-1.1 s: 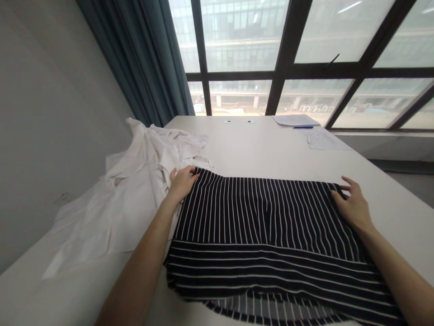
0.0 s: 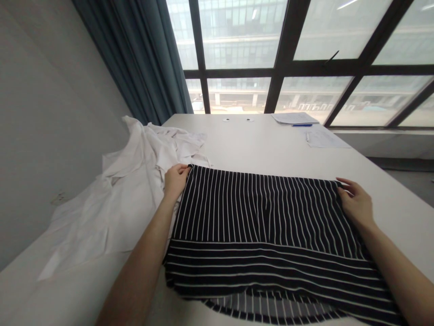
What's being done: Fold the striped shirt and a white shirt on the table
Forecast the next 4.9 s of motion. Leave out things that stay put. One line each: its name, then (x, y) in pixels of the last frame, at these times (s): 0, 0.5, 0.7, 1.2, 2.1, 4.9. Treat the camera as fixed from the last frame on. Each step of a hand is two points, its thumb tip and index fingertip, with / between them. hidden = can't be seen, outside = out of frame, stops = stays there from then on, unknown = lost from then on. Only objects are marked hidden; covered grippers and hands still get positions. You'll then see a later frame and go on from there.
black shirt with white stripes: (268, 234) (267, 235) (268, 235) (267, 236) (269, 237) (286, 250)
left hand: (189, 168)/(190, 169) (224, 178)/(225, 171) (256, 208)/(255, 191) (235, 214)/(236, 196) (233, 277)/(237, 278) (215, 246)/(218, 224)
right hand: (337, 187)/(335, 180) (310, 189)/(308, 180) (277, 208)/(272, 193) (301, 213)/(296, 196) (305, 287)/(269, 265) (381, 234)/(379, 232)

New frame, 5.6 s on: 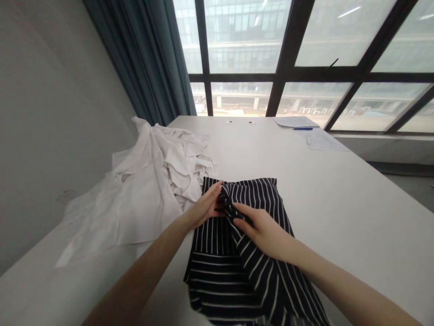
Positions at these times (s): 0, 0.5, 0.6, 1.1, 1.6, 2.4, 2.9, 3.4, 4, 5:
black shirt with white stripes: (250, 249) (243, 244) (243, 244) (240, 242) stops
left hand: (222, 186)/(224, 181) (206, 202)/(220, 178) (204, 203)/(216, 181) (199, 204)/(210, 182) (198, 205)/(213, 185) (233, 223)/(234, 206) outside/(293, 289) outside/(295, 294) unknown
right hand: (234, 219)/(224, 206) (221, 245)/(212, 216) (220, 251)/(209, 219) (226, 309)/(197, 274) (253, 291)/(229, 270) (275, 229)/(261, 217) (263, 183)/(261, 185) (257, 181)/(259, 184) (256, 214)/(244, 207) (252, 200)/(243, 191)

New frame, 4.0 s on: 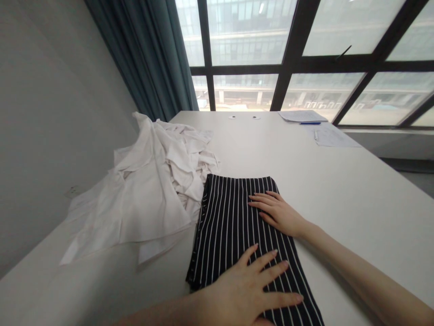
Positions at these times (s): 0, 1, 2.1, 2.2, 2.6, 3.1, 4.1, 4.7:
black shirt with white stripes: (243, 241) (243, 241) (243, 241) (243, 241) (243, 241) (242, 240) (265, 248) (264, 245)
right hand: (261, 213)/(248, 205) (257, 199)/(248, 189) (264, 192)/(255, 188) (263, 193)/(253, 188) (260, 194)/(251, 187) (257, 200)/(247, 192) (272, 200)/(265, 190) (289, 187)/(283, 178)

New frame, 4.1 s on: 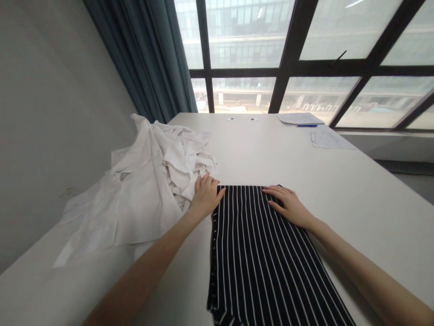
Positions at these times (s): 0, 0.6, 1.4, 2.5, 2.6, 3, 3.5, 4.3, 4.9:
black shirt with white stripes: (261, 250) (260, 247) (259, 248) (257, 239) (257, 239) (257, 239) (254, 239) stops
left hand: (223, 189)/(220, 183) (218, 183)/(218, 186) (227, 190)/(233, 190) (217, 206)/(218, 197) (216, 206)/(216, 202) (217, 206)/(216, 203) (211, 206)/(211, 209) (215, 201)/(214, 203) (212, 200)/(212, 205)
right hand: (268, 201)/(261, 192) (285, 189)/(279, 179) (280, 194)/(273, 196) (289, 210)/(282, 197) (290, 216)/(282, 204) (289, 217)/(281, 207) (289, 220)/(280, 208) (294, 204)/(288, 195) (279, 189)/(279, 183)

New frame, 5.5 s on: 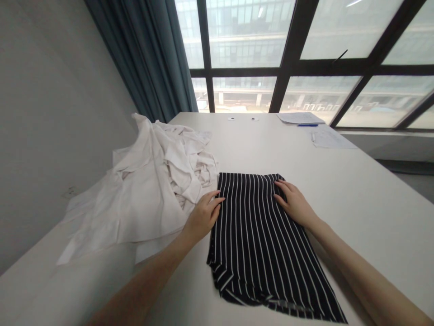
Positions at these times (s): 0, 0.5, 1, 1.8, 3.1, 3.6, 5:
black shirt with white stripes: (260, 231) (259, 231) (256, 231) (257, 232) (259, 221) stops
left hand: (218, 205)/(226, 200) (223, 183)/(228, 177) (220, 172)/(225, 171) (252, 201)/(251, 184) (230, 260)/(243, 239) (223, 245)/(233, 243) (219, 171)/(227, 170)
right hand: (276, 193)/(273, 182) (274, 196)/(268, 182) (272, 197)/(265, 184) (269, 195)/(266, 182) (288, 269)/(280, 260) (298, 257)/(292, 260) (245, 255)/(231, 245)

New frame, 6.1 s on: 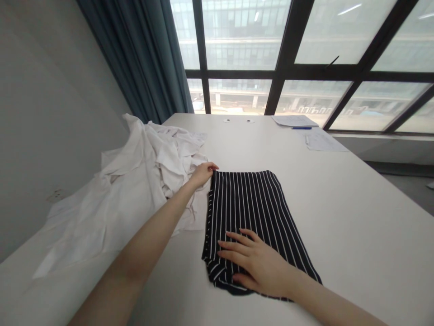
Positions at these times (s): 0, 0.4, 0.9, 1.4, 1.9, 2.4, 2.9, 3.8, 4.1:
left hand: (210, 172)/(218, 170) (212, 174)/(219, 174) (212, 176)/(219, 175) (211, 188)/(229, 180) (230, 243)/(238, 244) (220, 253)/(240, 246) (216, 203)/(226, 202) (233, 220)/(235, 199) (233, 223)/(233, 197)
right hand: (232, 281)/(218, 258) (243, 264)/(244, 270) (238, 269)/(238, 275) (243, 273)/(241, 250) (275, 209)/(271, 201) (277, 208)/(271, 199) (253, 274)/(248, 259) (249, 278)/(235, 239) (245, 279)/(233, 241)

